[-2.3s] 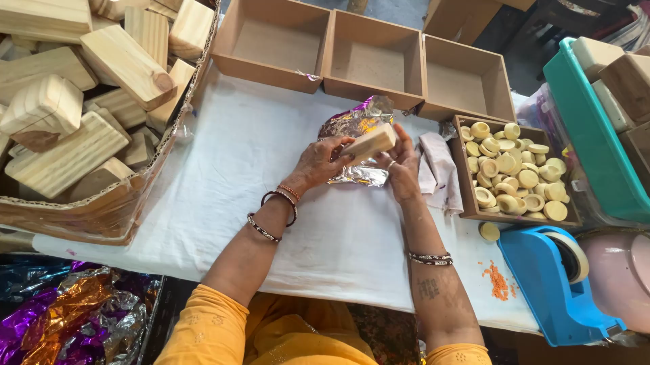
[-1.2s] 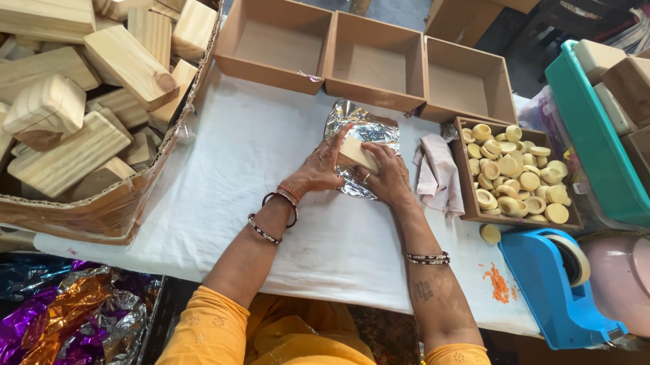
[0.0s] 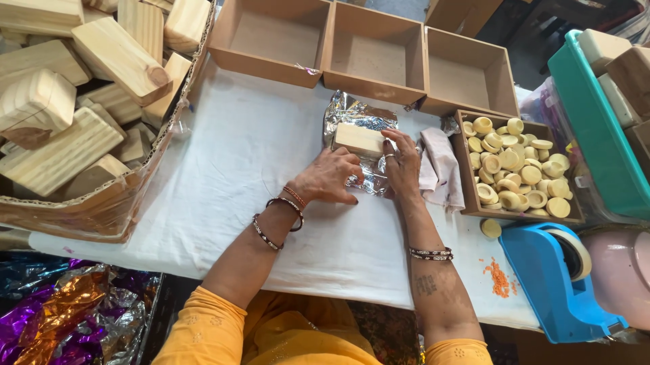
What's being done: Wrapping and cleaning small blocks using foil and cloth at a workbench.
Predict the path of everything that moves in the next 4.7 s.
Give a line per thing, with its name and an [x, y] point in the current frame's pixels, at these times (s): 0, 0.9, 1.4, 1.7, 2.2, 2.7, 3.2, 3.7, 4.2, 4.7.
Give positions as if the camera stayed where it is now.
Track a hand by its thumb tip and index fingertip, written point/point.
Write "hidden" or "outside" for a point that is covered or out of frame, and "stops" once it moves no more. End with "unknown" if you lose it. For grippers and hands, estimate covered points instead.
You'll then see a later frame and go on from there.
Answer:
purple and silver foil sheet: [357, 137] [361, 136] [359, 141] [363, 144] [360, 139] [358, 139] [351, 140] [358, 140] [363, 149] [362, 152]
left hand: [353, 200]/[356, 184] [347, 161]/[339, 112] [351, 166]/[346, 150] [351, 155]/[342, 146] [348, 153]/[342, 144] [347, 148]/[339, 142] [327, 129]/[327, 108] [349, 117]/[353, 103] [363, 122]/[365, 122] [358, 162]/[365, 157]
right hand: [387, 143]/[384, 131] [369, 156]/[376, 139] [377, 157]/[378, 154] [377, 155]/[377, 150] [377, 153]/[378, 149] [363, 159]/[363, 153] [364, 159]/[363, 151] [365, 158]/[364, 149] [365, 159]/[365, 151] [373, 162]/[377, 133]

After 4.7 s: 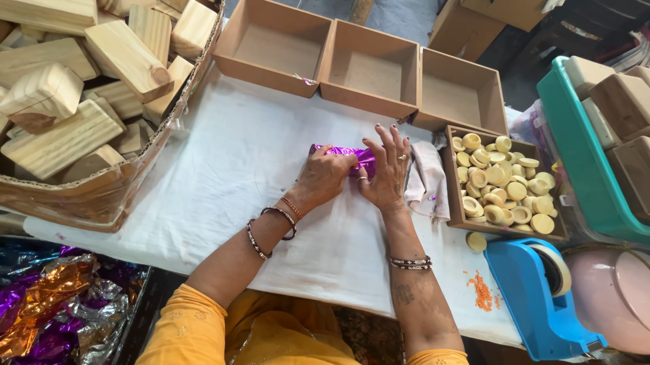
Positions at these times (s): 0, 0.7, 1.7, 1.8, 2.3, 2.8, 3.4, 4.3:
left hand: [347, 167]/[354, 163] [333, 166]/[333, 164] [331, 160]/[337, 155] [333, 160]/[336, 154] [341, 169]/[342, 138] [336, 160]/[343, 141] [338, 163]/[345, 147] [344, 166]/[351, 151]
right hand: [362, 169]/[367, 141] [366, 170]/[364, 164] [367, 166]/[365, 155] [361, 167]/[362, 154] [361, 168]/[360, 146] [358, 169]/[360, 143] [361, 168]/[358, 147] [379, 164]/[379, 156]

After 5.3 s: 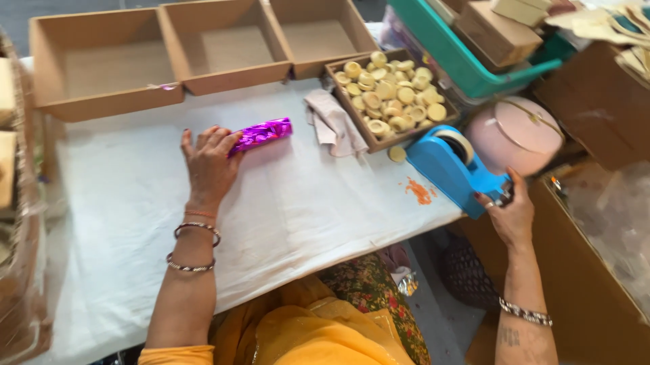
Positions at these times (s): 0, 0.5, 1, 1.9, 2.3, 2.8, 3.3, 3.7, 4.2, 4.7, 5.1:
piece of clear tape: hidden hidden hidden [505, 180] [508, 189] [504, 197] [501, 198] [504, 199] hidden hidden hidden
right hand: [476, 198]/[507, 172] [482, 189]/[508, 175] [495, 173]/[489, 179] [513, 180]/[513, 185] [519, 189]/[518, 191] [510, 198]/[507, 200] [507, 198]/[505, 201] [509, 200]/[508, 198] [441, 188]/[446, 179] [258, 132]/[258, 133] [252, 138]/[260, 138]

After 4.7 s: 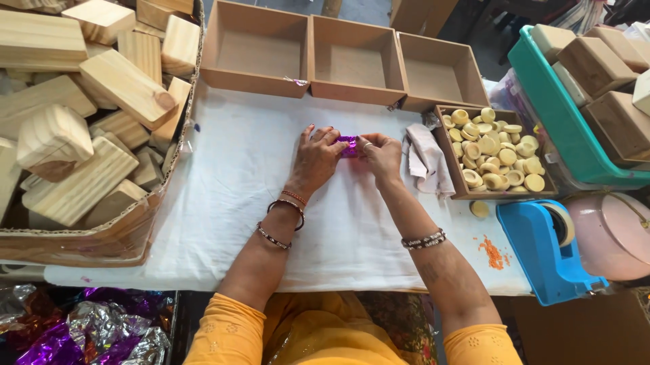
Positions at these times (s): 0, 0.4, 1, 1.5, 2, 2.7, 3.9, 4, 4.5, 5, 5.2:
purple and silver foil sheet: [348, 147] [347, 148] [353, 146] [358, 145] [356, 123] [364, 144] [355, 150] [353, 151] [352, 154] stops
left hand: [340, 149]/[345, 145] [341, 151]/[346, 140] [339, 150]/[347, 140] [339, 151]/[347, 134] [339, 140]/[338, 123] [353, 147]/[347, 126] [353, 143]/[347, 134] [355, 142]/[343, 134] [355, 148]/[351, 140] [357, 149]/[358, 128] [355, 146]/[358, 138]
right hand: [360, 138]/[358, 139] [352, 141]/[358, 143] [356, 152]/[369, 151] [397, 137]/[396, 138] [401, 133]/[397, 134] [368, 149]/[369, 135] [359, 154]/[376, 140] [360, 153]/[368, 141] [365, 149]/[363, 143] stops

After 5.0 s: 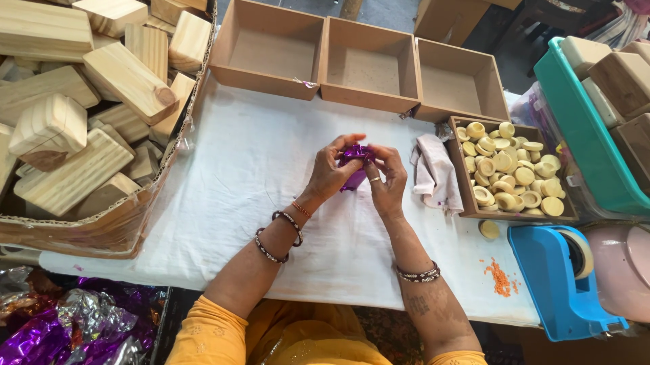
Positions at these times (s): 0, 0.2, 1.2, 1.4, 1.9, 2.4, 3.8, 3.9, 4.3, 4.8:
piece of clear tape: hidden hidden hidden hidden hidden hidden [625, 316] [622, 315] [605, 299] [632, 322]
right hand: [367, 162]/[369, 147] [365, 161]/[366, 151] [365, 159]/[365, 151] [364, 158]/[366, 151] [364, 156]/[366, 151] [367, 160]/[364, 152] [646, 329]/[649, 326] [637, 328]/[636, 324] [609, 306]/[606, 305] [645, 329]/[639, 330]

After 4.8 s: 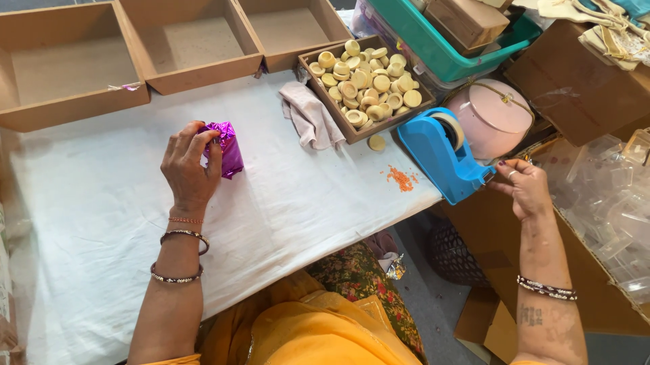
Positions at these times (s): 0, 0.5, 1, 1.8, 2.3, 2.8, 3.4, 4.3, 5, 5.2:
piece of clear tape: [492, 163] [489, 174] [487, 178] [487, 172] [253, 135] [235, 132] hidden hidden hidden hidden
left hand: [214, 139]/[216, 133] [213, 138]/[214, 133] [213, 138]/[214, 132] [214, 143]/[213, 134] [224, 145]/[220, 137] stops
right hand: [500, 164]/[497, 167] [502, 176]/[499, 178] [494, 181]/[491, 181] [495, 169]/[497, 171] [262, 137]/[260, 138] [240, 129]/[239, 131] [237, 131]/[243, 126] [272, 144]/[273, 140] [246, 151]/[240, 144] [243, 150]/[239, 136]

